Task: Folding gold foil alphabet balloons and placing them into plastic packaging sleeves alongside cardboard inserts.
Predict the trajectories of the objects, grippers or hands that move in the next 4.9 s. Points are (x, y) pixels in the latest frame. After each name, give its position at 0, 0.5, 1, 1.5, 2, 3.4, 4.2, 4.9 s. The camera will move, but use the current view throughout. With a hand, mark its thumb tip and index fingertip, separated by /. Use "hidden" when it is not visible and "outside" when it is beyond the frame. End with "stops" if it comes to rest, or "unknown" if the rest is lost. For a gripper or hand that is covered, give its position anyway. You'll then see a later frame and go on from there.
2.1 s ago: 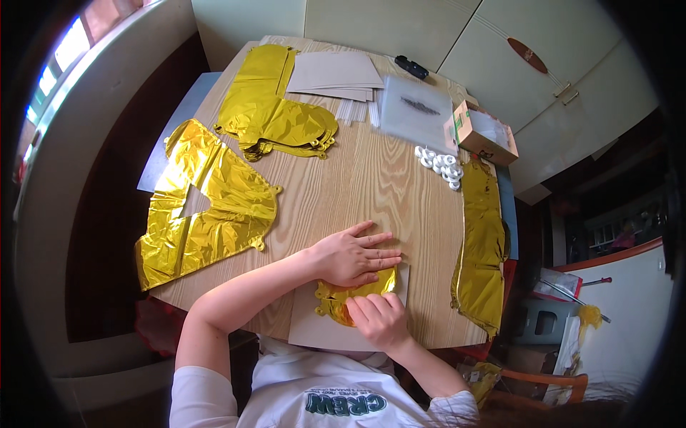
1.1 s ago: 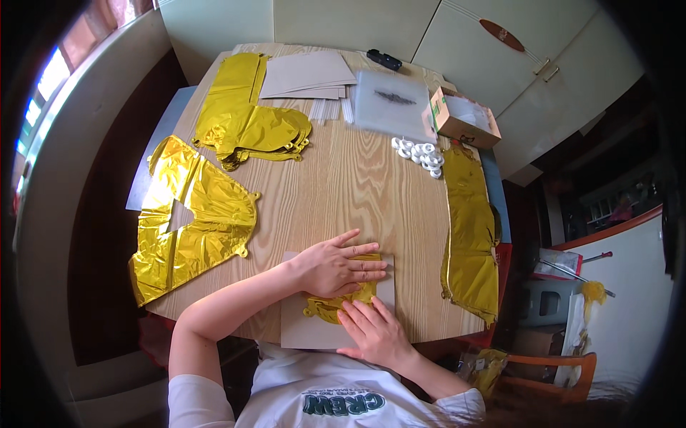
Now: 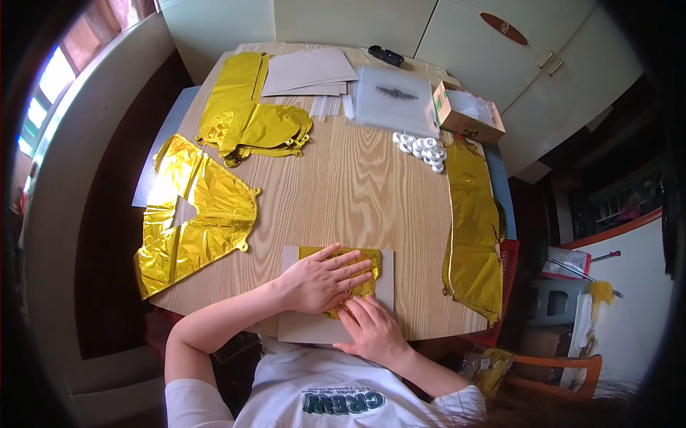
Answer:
folded gold foil balloon: (339, 282) (339, 280) (338, 278) (342, 262) (343, 257) hidden (341, 261) (341, 259)
cardboard insert: (336, 297) (336, 297) (336, 297) (342, 278) (347, 280) (436, 247) stops
left hand: (349, 298)/(369, 274) (328, 336)/(339, 296) (323, 316)/(332, 289) (348, 256)/(371, 234) (347, 256)/(370, 231) unknown
right hand: (335, 344)/(341, 308) (336, 344)/(341, 308) (335, 342)/(341, 309) (347, 321)/(348, 284) (360, 318)/(353, 310) (376, 301)/(369, 292) (381, 236)/(366, 222) (358, 267)/(367, 221)

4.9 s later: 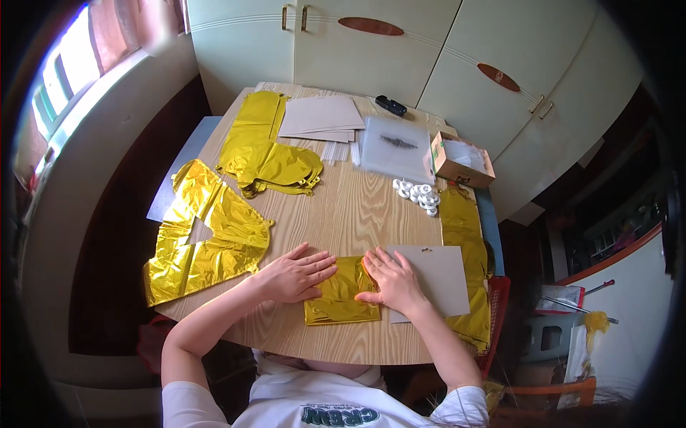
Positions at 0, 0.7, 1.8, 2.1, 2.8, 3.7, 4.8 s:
left hand: (320, 293)/(334, 266) (314, 291)/(328, 263) (321, 340)/(315, 300) (346, 319)/(333, 272) (342, 322)/(325, 267) (330, 320)/(315, 266) (347, 311)/(330, 256)
right hand: (357, 297)/(367, 257) (330, 291)/(336, 257) (329, 292)/(332, 260) (333, 293)/(335, 262) (331, 294)/(337, 260) (328, 296)/(342, 258) (329, 300)/(350, 257)

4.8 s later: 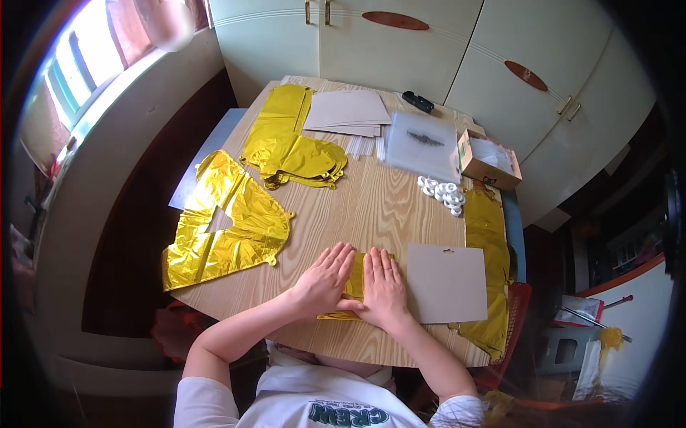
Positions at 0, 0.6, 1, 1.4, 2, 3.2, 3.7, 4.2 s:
folded gold foil balloon: (355, 287) (354, 290) (336, 319) (324, 333) (328, 330) (334, 346) stops
left hand: (362, 308)/(350, 251) (338, 290)/(331, 248) (340, 355)/(339, 314) (313, 353)/(321, 329) (305, 341)/(319, 329) (302, 353)/(312, 346) stops
right hand: (346, 296)/(370, 253) (348, 293)/(365, 258) (340, 324)/(344, 290) (361, 343)/(353, 310) (360, 319)/(354, 310) (375, 337)/(370, 332) (373, 339)/(370, 335) (369, 334)/(367, 330)

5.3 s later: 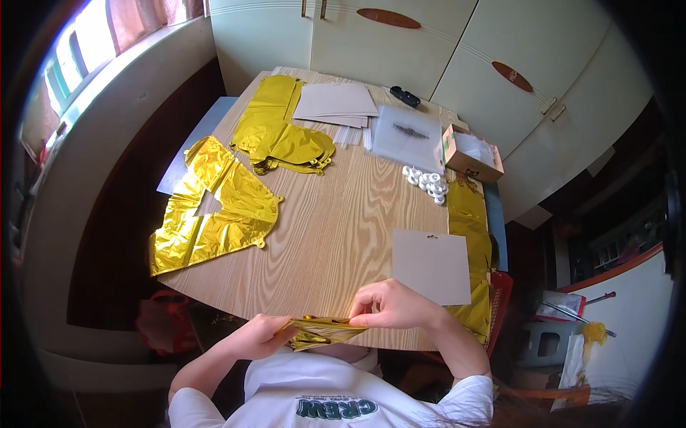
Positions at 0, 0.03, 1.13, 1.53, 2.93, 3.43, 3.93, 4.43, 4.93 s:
folded gold foil balloon: (324, 331) (324, 331) (298, 299) (266, 281) (313, 289) stops
cardboard insert: (431, 266) (431, 266) (430, 269) (378, 311) (312, 278) stops
left hand: (295, 333)/(296, 330) (295, 332)/(296, 330) (281, 305)/(291, 296) (251, 292)/(260, 280) (305, 294)/(312, 288) (299, 296)/(306, 287) (313, 311)/(299, 266) unknown
right hand: (354, 323)/(351, 318) (354, 324)/(351, 318) (395, 325)/(404, 274) (366, 353)/(360, 329) (331, 277)/(327, 246) (326, 288)/(324, 246) (327, 292)/(324, 246) (331, 300)/(324, 246) (348, 313)/(324, 247)

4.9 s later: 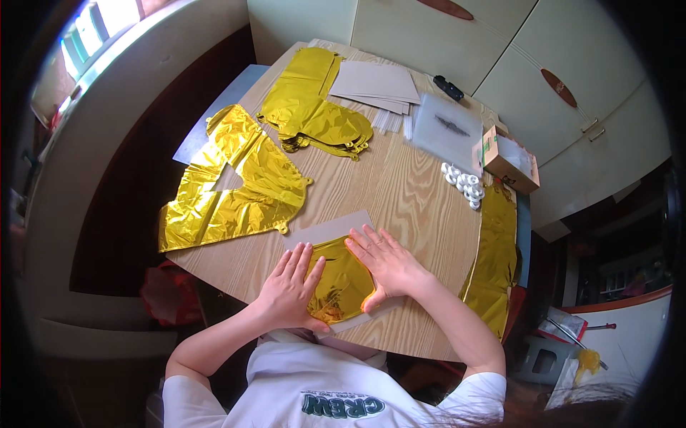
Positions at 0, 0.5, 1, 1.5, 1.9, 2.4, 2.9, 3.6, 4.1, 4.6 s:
folded gold foil balloon: (336, 281) (330, 289) (312, 313) (306, 310) (295, 295) (298, 284) (313, 297) (321, 318) (321, 317) (320, 303)
cardboard insert: (337, 272) (330, 281) (314, 304) (315, 302) (304, 285) (306, 272) (321, 288) (330, 312) (330, 311) (328, 296)
clear plastic sleeve with printed text: (448, 131) (448, 131) (448, 131) (448, 131) (442, 128) (449, 122) (393, 194) (388, 216) (391, 221) (398, 240)
left hand: (328, 327)/(319, 258) (309, 332)/(295, 295) (289, 335)/(300, 333) (287, 336)/(296, 330) (284, 327)/(291, 325) (289, 318)/(296, 320) (293, 327)/(304, 322) (299, 340)/(310, 337) (299, 339)/(310, 336) (302, 329)/(310, 322)
right hand: (366, 310)/(350, 239) (363, 318)/(346, 247) (349, 337)/(324, 269) (400, 178)/(404, 153) (432, 141)/(440, 127) (457, 119)/(458, 116) (378, 220)/(378, 206) (359, 255)/(359, 229) (362, 248)/(360, 238) (367, 265)/(360, 252)

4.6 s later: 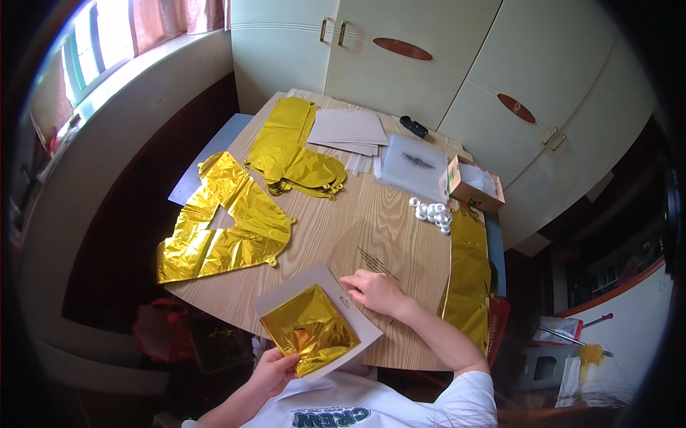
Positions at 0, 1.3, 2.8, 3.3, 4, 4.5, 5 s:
folded gold foil balloon: (310, 330) (318, 322) (321, 321) (320, 316) (323, 303) (333, 293) (338, 290)
cardboard insert: (317, 321) (329, 313) (323, 315) (323, 311) (326, 297) (335, 287) (340, 285)
clear plastic sleeve with printed text: (375, 266) (356, 284) (319, 310) (319, 308) (322, 296) (331, 288) (337, 285)
left hand: (295, 354)/(302, 347) (316, 347)/(321, 341) (305, 358)/(311, 359) (306, 359)/(311, 356) (307, 355)/(310, 347) (293, 331)/(300, 318) (299, 313)/(311, 302)
right hand: (350, 291)/(343, 280) (336, 314)/(332, 308) (312, 354)/(305, 341) (315, 356)/(305, 336) (320, 343)/(319, 320) (343, 338)/(340, 322) (349, 335)/(344, 321)

